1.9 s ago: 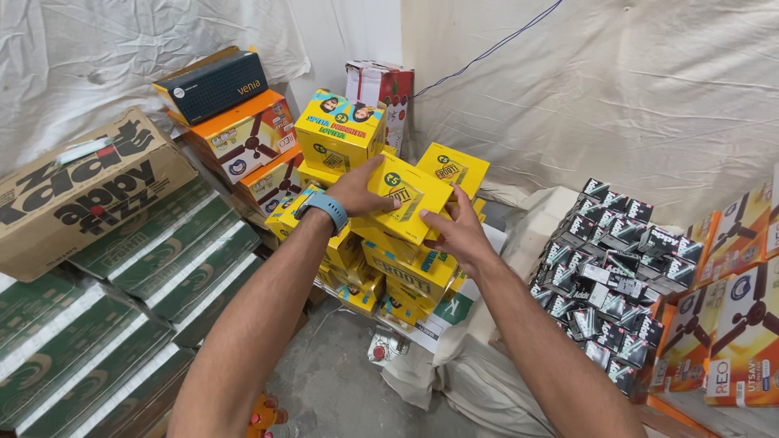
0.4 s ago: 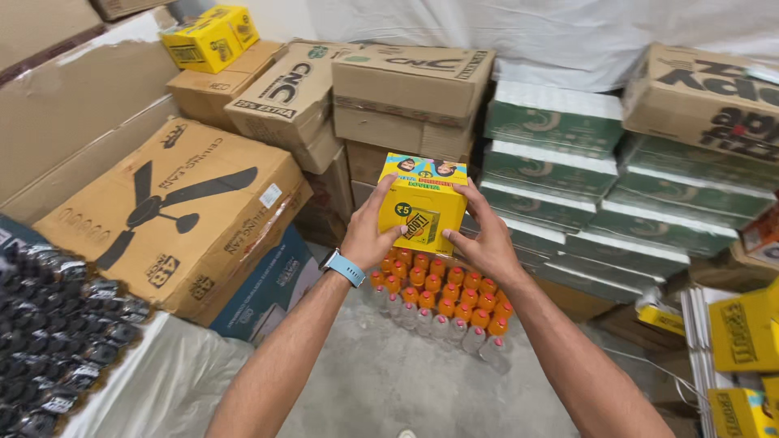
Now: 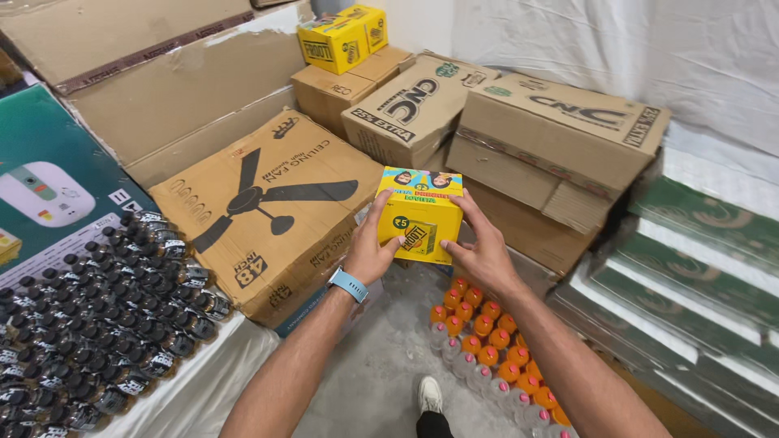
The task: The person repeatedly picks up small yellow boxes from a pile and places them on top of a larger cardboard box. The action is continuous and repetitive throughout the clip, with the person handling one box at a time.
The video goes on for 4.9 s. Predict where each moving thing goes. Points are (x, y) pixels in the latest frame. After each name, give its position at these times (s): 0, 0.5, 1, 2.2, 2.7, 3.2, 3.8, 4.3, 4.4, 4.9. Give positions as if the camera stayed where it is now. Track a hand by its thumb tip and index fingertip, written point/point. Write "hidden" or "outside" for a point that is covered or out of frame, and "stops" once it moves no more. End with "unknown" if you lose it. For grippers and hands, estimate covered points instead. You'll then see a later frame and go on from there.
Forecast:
small yellow Frooti box: (420, 215) (373, 137) (332, 89) (393, 44) stops
left hand: (403, 242)/(391, 189) (360, 139)/(349, 99) (316, 89)/(306, 61) (397, 40)/(383, 24) (384, 49)/(379, 31) (356, 78)/(362, 52) (463, 187)/(498, 156) outside outside outside
right hand: (444, 248)/(450, 197) (390, 132)/(388, 102) (344, 81)/(340, 58) (392, 24)/(399, 21) (395, 36)/(400, 16) (404, 72)/(415, 49) (528, 232)/(567, 210) outside outside outside

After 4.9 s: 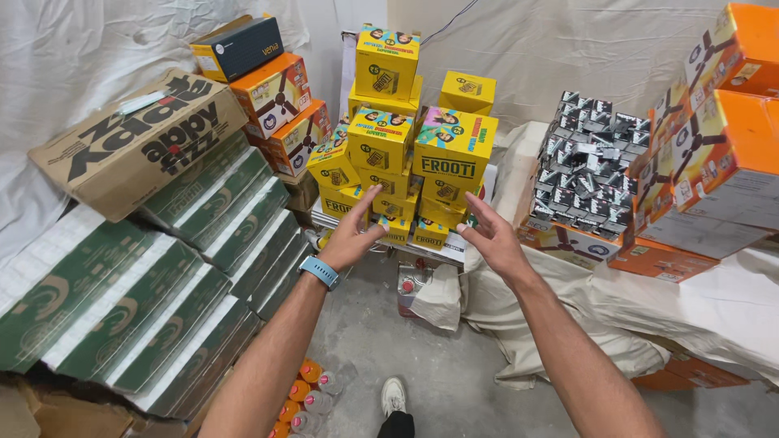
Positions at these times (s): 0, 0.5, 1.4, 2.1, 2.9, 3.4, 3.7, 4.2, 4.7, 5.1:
small yellow Frooti box: (380, 140) (387, 168) (318, 221) outside outside outside hidden hidden hidden hidden
left hand: (387, 227)/(380, 184) (369, 153)/(356, 118) (318, 219)/(290, 188) outside unknown
right hand: (460, 231)/(470, 191) (398, 158)/(417, 135) (341, 211)/(339, 183) outside unknown

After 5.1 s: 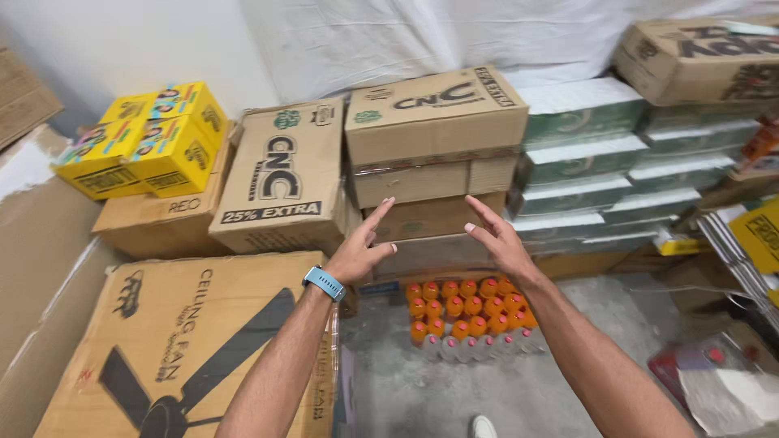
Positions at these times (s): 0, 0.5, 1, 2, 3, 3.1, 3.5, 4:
small yellow Frooti box: outside outside outside outside outside outside (632, 212) (397, 283)
left hand: (394, 250)/(394, 200) (708, 271)/(722, 216) outside outside outside outside (628, 231)/(605, 196) (395, 313)/(355, 288)
right hand: (468, 230)/(467, 198) outside outside outside outside outside (674, 226)/(670, 186) (439, 281)/(416, 247)

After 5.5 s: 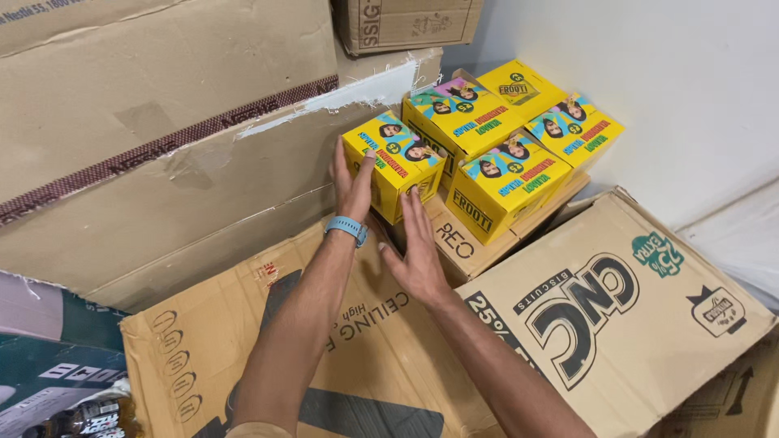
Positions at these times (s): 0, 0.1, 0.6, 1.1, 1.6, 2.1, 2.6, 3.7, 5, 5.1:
small yellow Frooti box: (393, 164) (405, 159) (408, 155) (405, 169) stops
left hand: (373, 150)/(339, 139) (386, 147)/(356, 138) (391, 144)/(350, 144) (374, 198)/(348, 162) (360, 403)/(377, 329) outside unknown
right hand: (384, 247)/(403, 191) (381, 248)/(400, 190) (407, 237)/(411, 188) (409, 262)/(411, 218) (461, 412)/(483, 356) outside unknown

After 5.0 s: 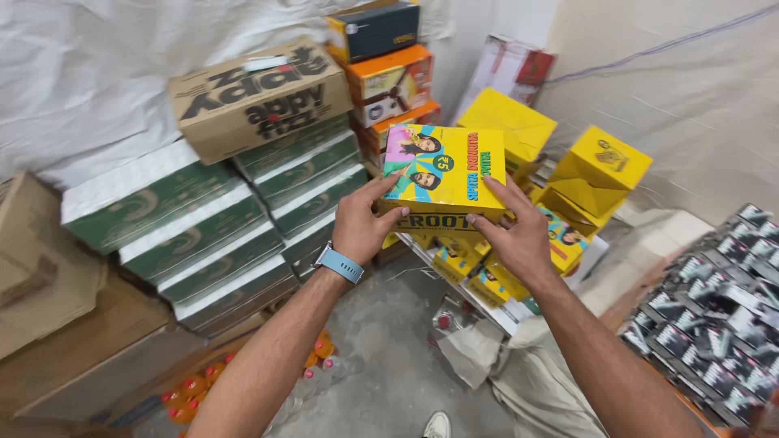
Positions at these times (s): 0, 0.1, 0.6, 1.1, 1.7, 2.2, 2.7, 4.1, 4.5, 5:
wide yellow Frooti box with pink corner: (443, 178) (375, 203) outside outside outside outside outside outside outside outside
left hand: (406, 212)/(398, 176) (353, 230)/(342, 197) outside outside outside outside outside outside outside outside
right hand: (472, 222)/(486, 179) (417, 231)/(424, 190) (90, 401)/(66, 354) outside outside outside outside outside outside outside

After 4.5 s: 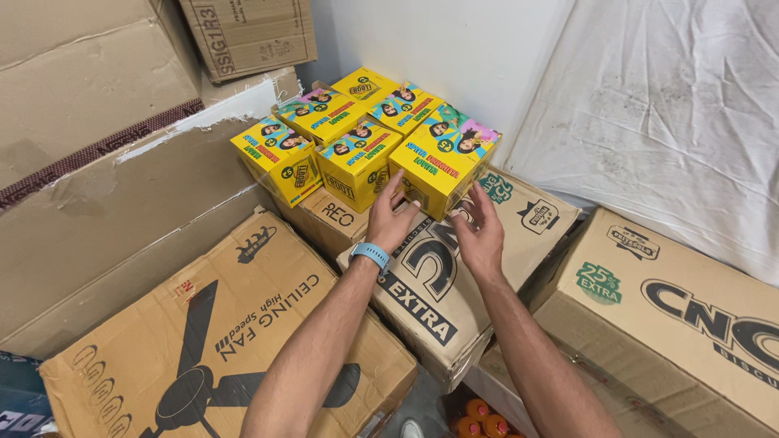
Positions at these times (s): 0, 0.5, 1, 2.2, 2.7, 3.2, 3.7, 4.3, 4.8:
left hand: (417, 206)/(401, 171) (397, 329)/(415, 273) outside unknown
right hand: (453, 215)/(476, 182) (492, 321)/(508, 284) outside unknown

